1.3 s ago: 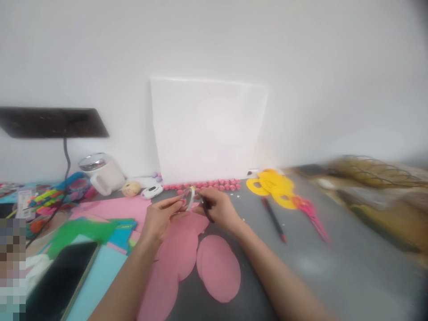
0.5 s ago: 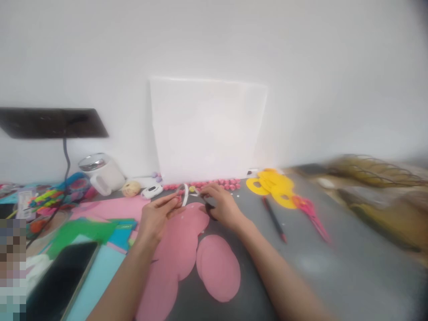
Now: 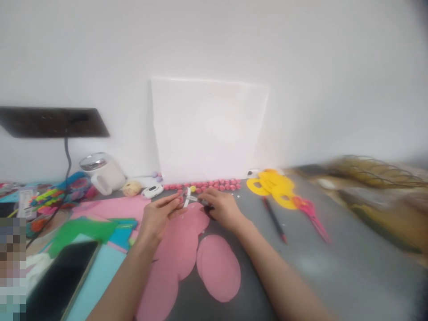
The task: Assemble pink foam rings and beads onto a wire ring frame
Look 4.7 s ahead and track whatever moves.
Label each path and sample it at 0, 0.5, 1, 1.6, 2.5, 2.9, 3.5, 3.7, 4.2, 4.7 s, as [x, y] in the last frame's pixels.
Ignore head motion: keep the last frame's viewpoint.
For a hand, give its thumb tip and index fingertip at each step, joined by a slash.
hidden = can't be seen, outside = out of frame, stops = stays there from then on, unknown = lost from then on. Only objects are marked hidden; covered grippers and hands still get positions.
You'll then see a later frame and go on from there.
thin white ring: [187, 198] [190, 203] [190, 210] stops
black-handled scissors: [203, 203] [212, 200] [206, 211] [206, 211] [222, 215] [228, 223] stops
left hand: [180, 200]/[179, 195] [187, 203]/[185, 199] [185, 196]/[184, 191] [190, 200]/[189, 193] [188, 199]/[187, 192] [191, 200]/[190, 194] [193, 201]/[192, 196] [197, 203]/[195, 197] [198, 205]/[197, 198] [196, 203]/[194, 196]
right hand: [209, 206]/[198, 202] [209, 203]/[205, 200] [216, 210]/[198, 208] [214, 212]/[199, 210] [224, 204]/[224, 209] [202, 205]/[201, 206] [201, 206]/[202, 208] [201, 205]/[201, 207] [201, 206]/[202, 210] [199, 204]/[205, 203]

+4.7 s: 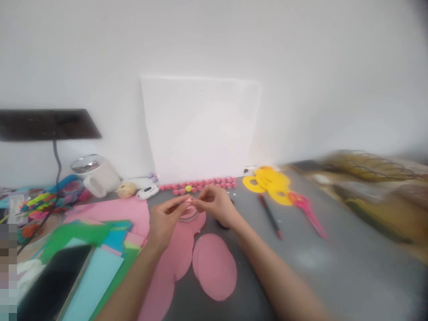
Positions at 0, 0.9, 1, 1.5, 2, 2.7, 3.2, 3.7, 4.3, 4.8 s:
right hand: [193, 204]/[200, 203] [193, 202]/[193, 206] [193, 203]/[192, 206] [194, 206]/[190, 207] [196, 202]/[195, 206] [194, 202]/[192, 204] [194, 201]/[191, 204] [194, 201]/[192, 203] [195, 203]/[188, 205] [192, 204]/[186, 202]

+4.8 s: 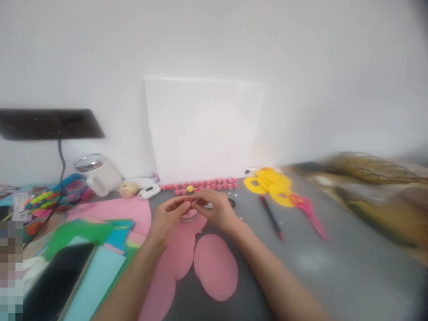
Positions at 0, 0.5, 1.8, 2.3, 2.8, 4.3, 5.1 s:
left hand: [191, 202]/[190, 198] [189, 201]/[190, 196] [187, 198]/[190, 197] [190, 201]/[190, 197] [192, 203]/[190, 197] [175, 203]/[179, 199] [154, 200]/[150, 195]
right hand: [194, 204]/[188, 202] [195, 202]/[190, 199] [195, 202]/[189, 191] [195, 202]/[189, 197] [194, 204]/[189, 194] [214, 193]/[213, 193] [170, 191]/[169, 193]

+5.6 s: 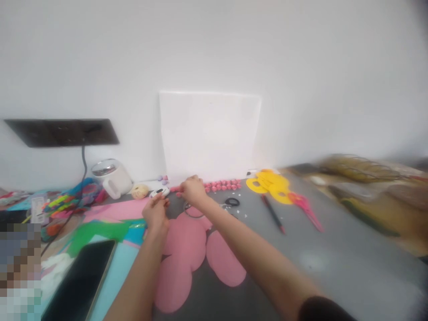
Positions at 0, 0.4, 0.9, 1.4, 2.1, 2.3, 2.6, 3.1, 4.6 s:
pink spiral-cut foam ring: [226, 262] [226, 262] [229, 257] [231, 254] [198, 193] [195, 192] [198, 192] [197, 194] [197, 210]
left hand: [166, 200]/[163, 194] [188, 194]/[188, 195] [203, 208]/[208, 210] [204, 202]/[208, 209] [193, 194]/[195, 194] [189, 192]/[192, 189] [194, 195]/[190, 183] [195, 196]/[197, 192] [197, 198]/[193, 197]
right hand: [182, 191]/[181, 192] [216, 207]/[215, 208] [237, 249]/[229, 239] [238, 236]/[234, 238] [211, 183]/[201, 187] [208, 192]/[200, 185] [207, 197]/[201, 187] [214, 185]/[208, 184] [208, 195]/[201, 192]

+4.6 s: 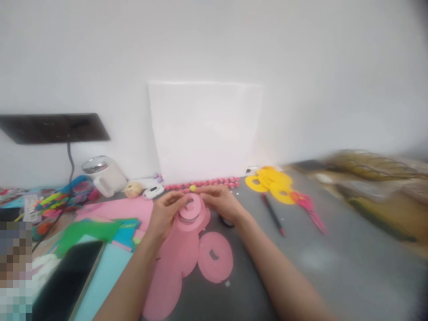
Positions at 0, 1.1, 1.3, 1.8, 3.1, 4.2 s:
pink spiral-cut foam ring: [190, 210] [189, 220] [189, 222] [190, 222] [191, 222] [195, 208]
left hand: [189, 198]/[185, 197] [191, 198]/[188, 201] [193, 199]/[190, 202] [192, 199]/[189, 202] [192, 199]/[189, 202] [218, 254]/[221, 252]
right hand: [201, 195]/[194, 192] [196, 204]/[194, 197] [196, 203]/[195, 197] [198, 200]/[195, 193] [197, 201]/[196, 192] [204, 188]/[205, 185]

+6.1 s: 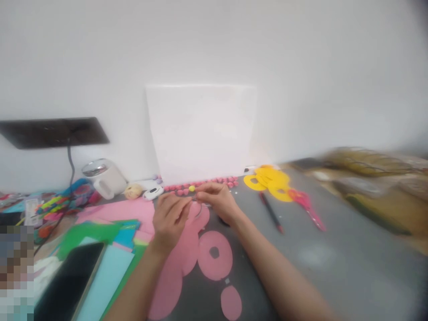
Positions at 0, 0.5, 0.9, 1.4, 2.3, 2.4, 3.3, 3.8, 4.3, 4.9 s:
left hand: [189, 204]/[192, 203] [189, 199]/[190, 198] [190, 199]/[191, 202] [189, 198]/[189, 204] [168, 193]/[169, 190] [158, 194]/[158, 185] [151, 198]/[152, 190] [154, 198]/[152, 190] [155, 193]/[141, 180] [148, 196]/[139, 189]
right hand: [197, 196]/[197, 192] [199, 194]/[201, 195] [198, 194]/[207, 196] [200, 194]/[206, 196] [201, 195]/[201, 190] stops

